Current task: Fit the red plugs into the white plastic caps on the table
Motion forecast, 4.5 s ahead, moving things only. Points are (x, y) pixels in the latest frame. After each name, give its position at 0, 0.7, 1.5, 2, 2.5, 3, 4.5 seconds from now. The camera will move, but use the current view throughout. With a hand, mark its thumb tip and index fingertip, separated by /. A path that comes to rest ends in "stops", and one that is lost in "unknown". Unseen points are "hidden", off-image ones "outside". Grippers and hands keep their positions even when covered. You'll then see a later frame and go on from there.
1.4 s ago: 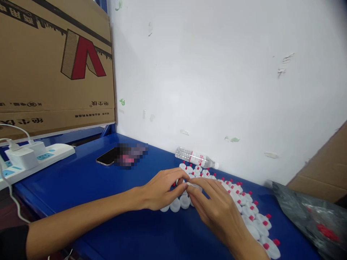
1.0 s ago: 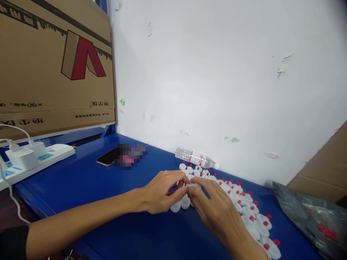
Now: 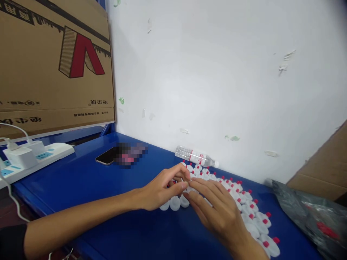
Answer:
white plastic cap: (189, 188) (185, 185) (162, 164) hidden hidden hidden hidden
left hand: (191, 183)/(191, 183) (188, 181)/(185, 185) (161, 159)/(160, 162) (162, 161)/(160, 166) (165, 161)/(162, 166) (167, 161)/(164, 166) (181, 182)/(183, 185)
right hand: (192, 195)/(185, 193) (194, 193)/(184, 190) (202, 180)/(201, 176) (208, 180)/(208, 178) (212, 183)/(213, 183) (211, 179)/(213, 181) (199, 182)/(195, 178)

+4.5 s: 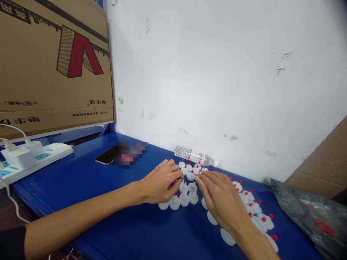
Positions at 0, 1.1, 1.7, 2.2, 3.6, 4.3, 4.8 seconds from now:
white plastic cap: hidden hidden hidden (201, 179) (211, 176) (188, 183) (189, 185)
left hand: (181, 181)/(182, 184) (160, 155)/(163, 149) (148, 166)/(160, 166) (147, 166)/(158, 165) (170, 175)/(167, 173) (185, 180)/(189, 176) (186, 182)/(182, 187)
right hand: (198, 181)/(194, 178) (206, 178)/(200, 174) (200, 184)/(195, 172) (203, 180)/(197, 177) (209, 174)/(206, 172) (193, 187)/(187, 182) (190, 191)/(189, 190)

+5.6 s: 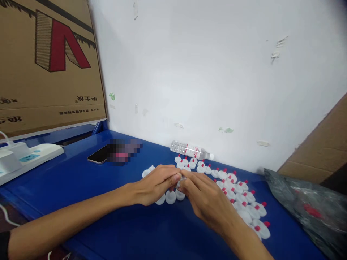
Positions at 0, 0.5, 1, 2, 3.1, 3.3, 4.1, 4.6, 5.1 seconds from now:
white plastic cap: (180, 183) (181, 178) (209, 159) (179, 172) (158, 163) (159, 164) stops
white plastic cap: hidden hidden hidden hidden hidden hidden (201, 170) (187, 187) (187, 181)
small red plug: hidden hidden hidden hidden hidden hidden (201, 172) (183, 185) hidden
left hand: (182, 175)/(172, 189) (182, 167)/(169, 187) (172, 155)/(159, 170) (177, 173)/(173, 176) (154, 161)/(157, 161) (153, 161)/(157, 163) (174, 167)/(177, 163) (184, 188)/(182, 185) (182, 187)/(182, 192)
right hand: (187, 185)/(179, 190) (191, 180)/(181, 184) (215, 168)/(207, 170) (182, 185)/(182, 174) (205, 175)/(207, 180) (205, 174)/(213, 188) (199, 171)/(196, 156) (189, 182)/(178, 163) (185, 183)/(170, 169)

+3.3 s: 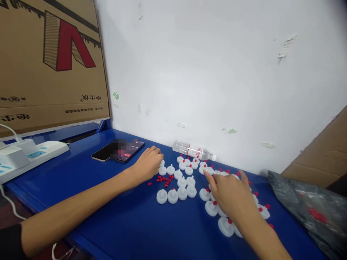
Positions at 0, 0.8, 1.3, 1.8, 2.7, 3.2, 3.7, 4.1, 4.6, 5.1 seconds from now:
white plastic cap: hidden (204, 170) (190, 187) (190, 181) (190, 173) (201, 169) (205, 174) (203, 179) (200, 181) (200, 181)
small red plug: hidden (204, 173) (187, 185) hidden hidden hidden hidden hidden hidden hidden
left hand: (156, 161)/(159, 162) (177, 166)/(180, 163) (187, 188)/(185, 184) (186, 187)/(185, 192) (182, 165)/(171, 180) (176, 171)/(173, 178) (174, 170)/(174, 176) (177, 170)/(175, 177) stops
right hand: (208, 174)/(215, 189) (203, 171)/(199, 156) (192, 182)/(182, 163) (188, 183)/(174, 169) (199, 177)/(185, 173) (203, 171)/(197, 169) (204, 172)/(203, 171) (206, 174)/(207, 176) (209, 172)/(216, 172) (212, 174)/(221, 173)

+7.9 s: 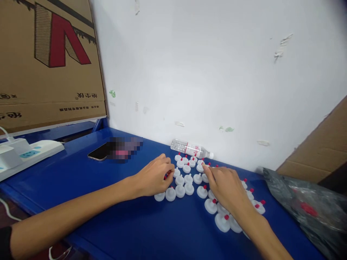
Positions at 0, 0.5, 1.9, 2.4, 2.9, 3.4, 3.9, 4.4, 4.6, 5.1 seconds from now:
white plastic cap: hidden hidden (186, 184) (186, 181) (206, 175) (221, 171) (215, 181) stops
white plastic cap: hidden hidden hidden hidden hidden hidden hidden hidden (223, 175) (224, 168)
left hand: (172, 174)/(171, 179) (172, 172)/(172, 177) (181, 177)/(178, 184) (183, 176)/(176, 185) (178, 160)/(167, 174) (176, 171)/(173, 177) (174, 173)/(174, 177) stops
right hand: (206, 167)/(209, 181) (215, 170)/(222, 183) (186, 180)/(176, 167) (186, 180)/(180, 174) (209, 167)/(199, 162) (216, 167)/(216, 167) (222, 166)/(222, 169) (221, 168)/(225, 176) (222, 173)/(223, 177) (216, 164)/(222, 163)

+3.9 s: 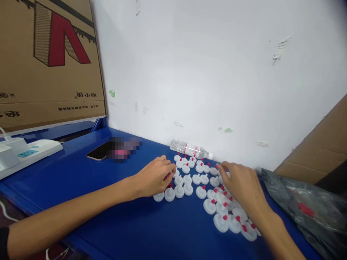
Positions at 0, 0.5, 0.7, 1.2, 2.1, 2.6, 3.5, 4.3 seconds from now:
white plastic cap: hidden hidden (223, 175) (223, 168) (218, 165) (215, 162) (220, 178) (219, 178)
left hand: (174, 173)/(174, 177) (173, 172)/(174, 176) (173, 172)/(175, 176) (174, 172)/(176, 176) (180, 174)/(170, 185) (171, 156)/(168, 169) (174, 175)/(178, 176) (174, 172)/(182, 166)
right hand: (221, 166)/(221, 169) (220, 168)/(224, 177) (222, 173)/(222, 178) (215, 164)/(222, 164) (187, 182)/(173, 176) (214, 162)/(210, 156) (222, 172)/(220, 175) (221, 165)/(221, 170)

